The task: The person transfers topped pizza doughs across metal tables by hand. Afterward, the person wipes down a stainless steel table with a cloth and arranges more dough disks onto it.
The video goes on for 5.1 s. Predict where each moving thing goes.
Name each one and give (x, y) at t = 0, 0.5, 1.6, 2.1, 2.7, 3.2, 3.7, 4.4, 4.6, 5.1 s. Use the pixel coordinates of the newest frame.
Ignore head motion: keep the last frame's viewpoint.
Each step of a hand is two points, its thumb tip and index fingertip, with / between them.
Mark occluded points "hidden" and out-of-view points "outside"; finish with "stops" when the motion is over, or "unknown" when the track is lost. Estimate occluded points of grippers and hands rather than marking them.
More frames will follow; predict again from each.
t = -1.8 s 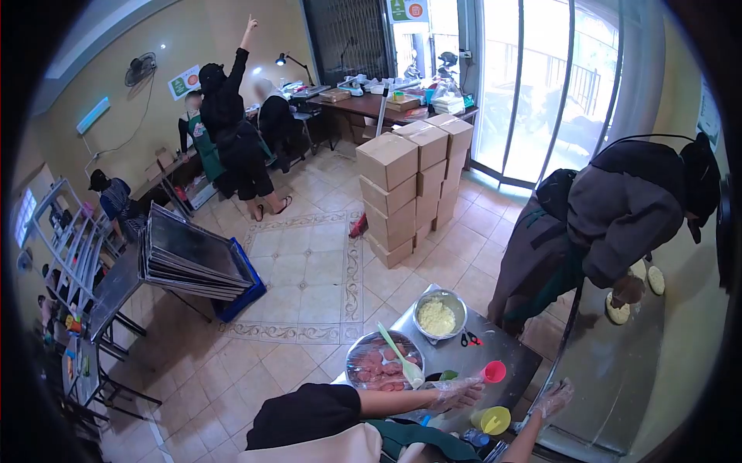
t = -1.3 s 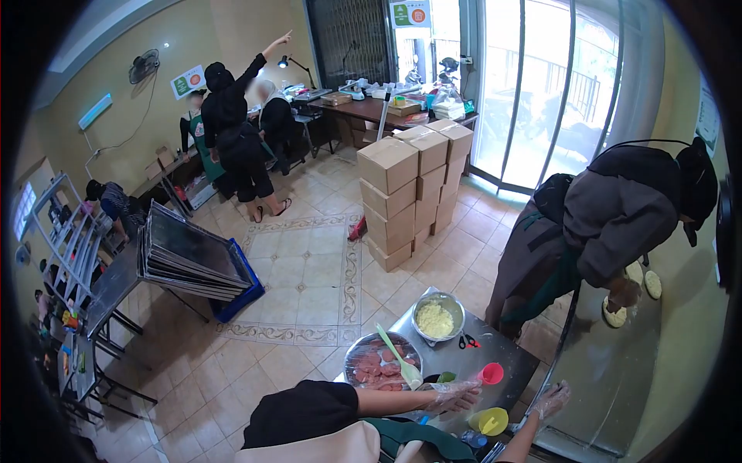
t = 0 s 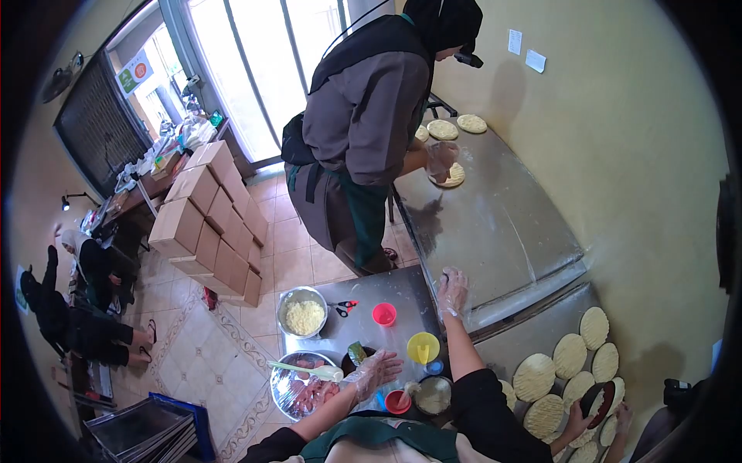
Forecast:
round topped pizza dough: (449, 175) (449, 175) (449, 175) (449, 175) (462, 245) (469, 283) (439, 409) (495, 457) (500, 448) (501, 443)
left hand: (382, 349)/(397, 355) (386, 348)/(399, 353) (397, 300)/(406, 299) (447, 198)/(436, 200) (453, 197)/(453, 218) (446, 227)/(461, 249) (402, 344)/(422, 368) (400, 394)/(410, 414) (396, 395)/(408, 415) (385, 393)/(399, 413)
right hand: (445, 277)/(447, 271) (446, 277)/(447, 271) (485, 264)/(493, 261) (491, 244)/(491, 249) (496, 238)/(482, 240) (509, 294)/(482, 280) (474, 431)/(454, 406) outside/(508, 458) outside/(515, 450) outside/(515, 452)

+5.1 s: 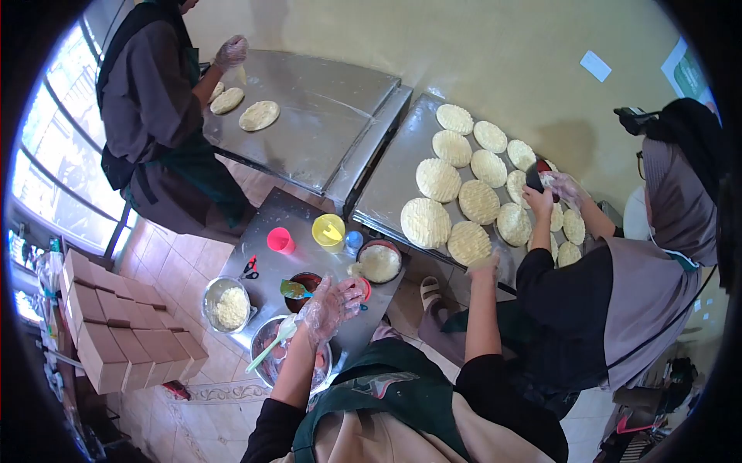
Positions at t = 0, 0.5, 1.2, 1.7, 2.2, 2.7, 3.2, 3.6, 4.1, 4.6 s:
left hand: (328, 277)/(357, 283) (294, 307)/(323, 306) (273, 319)/(297, 309) (272, 319)/(294, 309) (274, 329)/(296, 316) (284, 333)/(302, 321) (285, 331)/(305, 321) (284, 335)/(302, 323) (286, 329)/(306, 318) (279, 361)/(291, 362)
right hand: (500, 250)/(487, 242) (381, 275)/(396, 256) (345, 217)/(346, 202) (348, 209)/(351, 193) (348, 208)/(350, 194) (347, 209)/(349, 196) (347, 209)/(349, 197) (348, 209)/(349, 196) (347, 209)/(349, 195) (255, 227)/(250, 213)

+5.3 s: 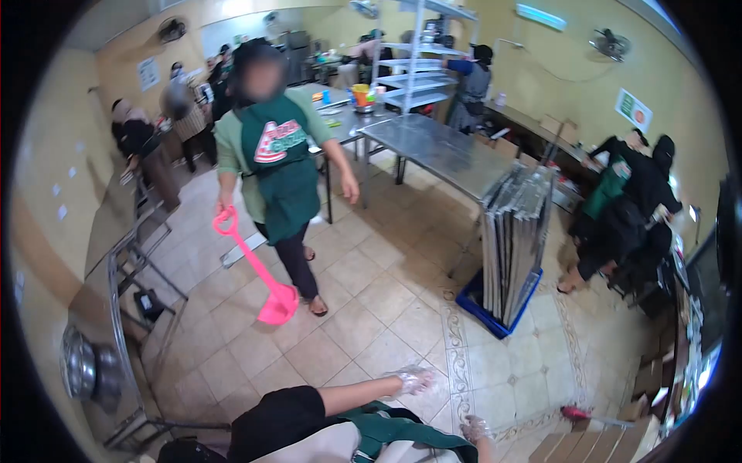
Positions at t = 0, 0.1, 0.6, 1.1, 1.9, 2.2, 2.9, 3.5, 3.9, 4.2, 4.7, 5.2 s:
left hand: (432, 377)/(433, 381) (403, 366)/(406, 368) (340, 332)/(345, 330) (266, 332)/(273, 332) (223, 236)/(229, 242) (215, 212)/(219, 219) (227, 167)/(229, 170) (240, 138)/(241, 143) (261, 109)/(261, 111) (282, 92)/(282, 91) (300, 90)/(301, 88) (315, 83)/(317, 81)
right hand: (463, 424)/(472, 416) (455, 415)/(461, 407) (432, 355)/(436, 354) (348, 338)/(351, 337) (306, 233)/(310, 236) (270, 187)/(272, 189) (270, 144)/(272, 145) (282, 100)/(284, 99) (295, 95)/(298, 93) (300, 91)/(303, 89) (304, 91)/(308, 88) (308, 90)/(313, 87)

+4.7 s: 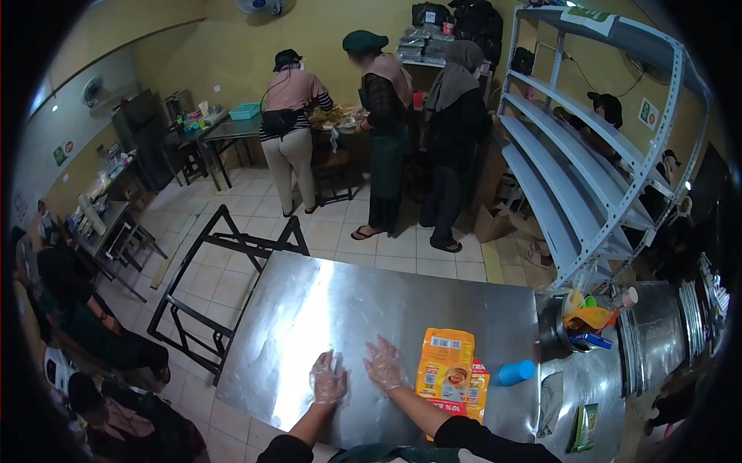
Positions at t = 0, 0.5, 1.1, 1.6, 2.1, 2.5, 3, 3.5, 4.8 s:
left hand: (343, 371)/(330, 354) (350, 294)/(340, 278) (338, 280)/(329, 272) (341, 282)/(332, 273) (346, 289)/(337, 277) (359, 260)/(357, 260) (381, 257)/(379, 252) stops
right hand: (364, 364)/(367, 346) (367, 348)/(372, 327) (366, 342)/(372, 325) (370, 345)/(376, 327) (411, 236)/(411, 235) (418, 236)/(416, 238) (412, 230)/(415, 229) (424, 229)/(411, 220) (424, 233)/(412, 224)

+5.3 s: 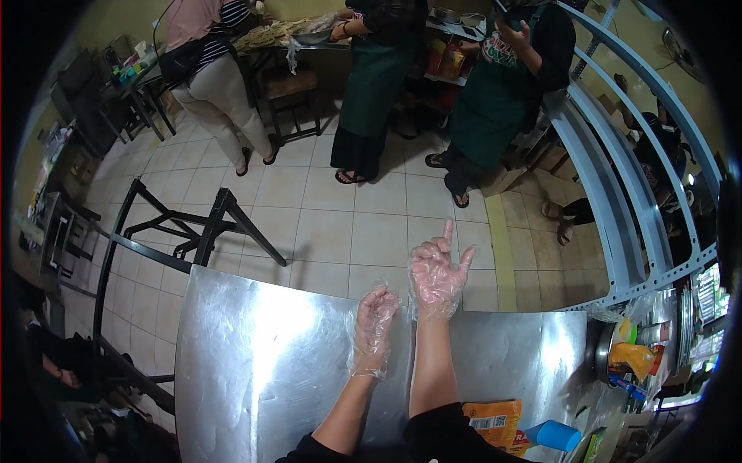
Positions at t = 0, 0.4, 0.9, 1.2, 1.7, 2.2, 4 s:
yellow and red Mamayo mayonnaise pouch: hidden hidden hidden hidden (434, 118) (468, 182) hidden
left hand: (390, 309)/(383, 290) (392, 309)/(383, 290) (391, 309)/(383, 290) (391, 309)/(383, 291) (359, 299)/(355, 287) (346, 294)/(345, 282) unknown
right hand: (477, 248)/(452, 222) (474, 248)/(447, 224) (471, 248)/(446, 227) (470, 249)/(444, 228) (452, 209)/(472, 207) (484, 135)/(495, 146) unknown

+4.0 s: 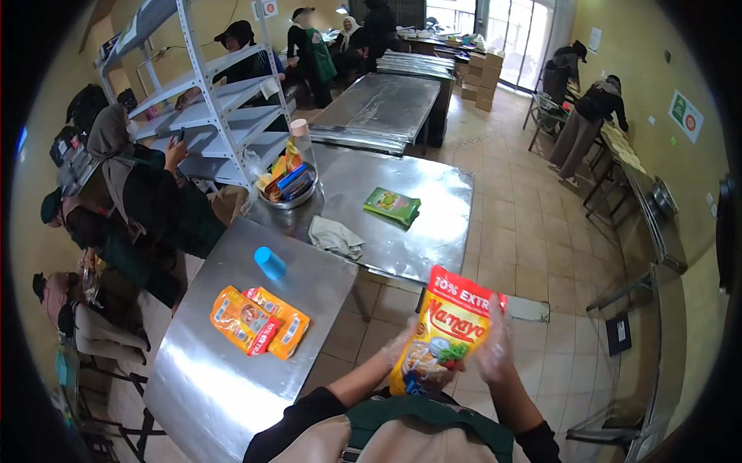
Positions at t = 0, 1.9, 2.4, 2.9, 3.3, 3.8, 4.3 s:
yellow and red Mamayo mayonnaise pouch: (446, 333) (555, 103) (551, 86) (544, 65) (552, 65) (558, 81) (560, 93)
right hand: (495, 299)/(484, 295) (555, 95)/(555, 98) (553, 82)/(554, 84) (545, 63)/(546, 65) (555, 64)/(556, 67) (561, 79)/(562, 82) (561, 90)/(563, 92)

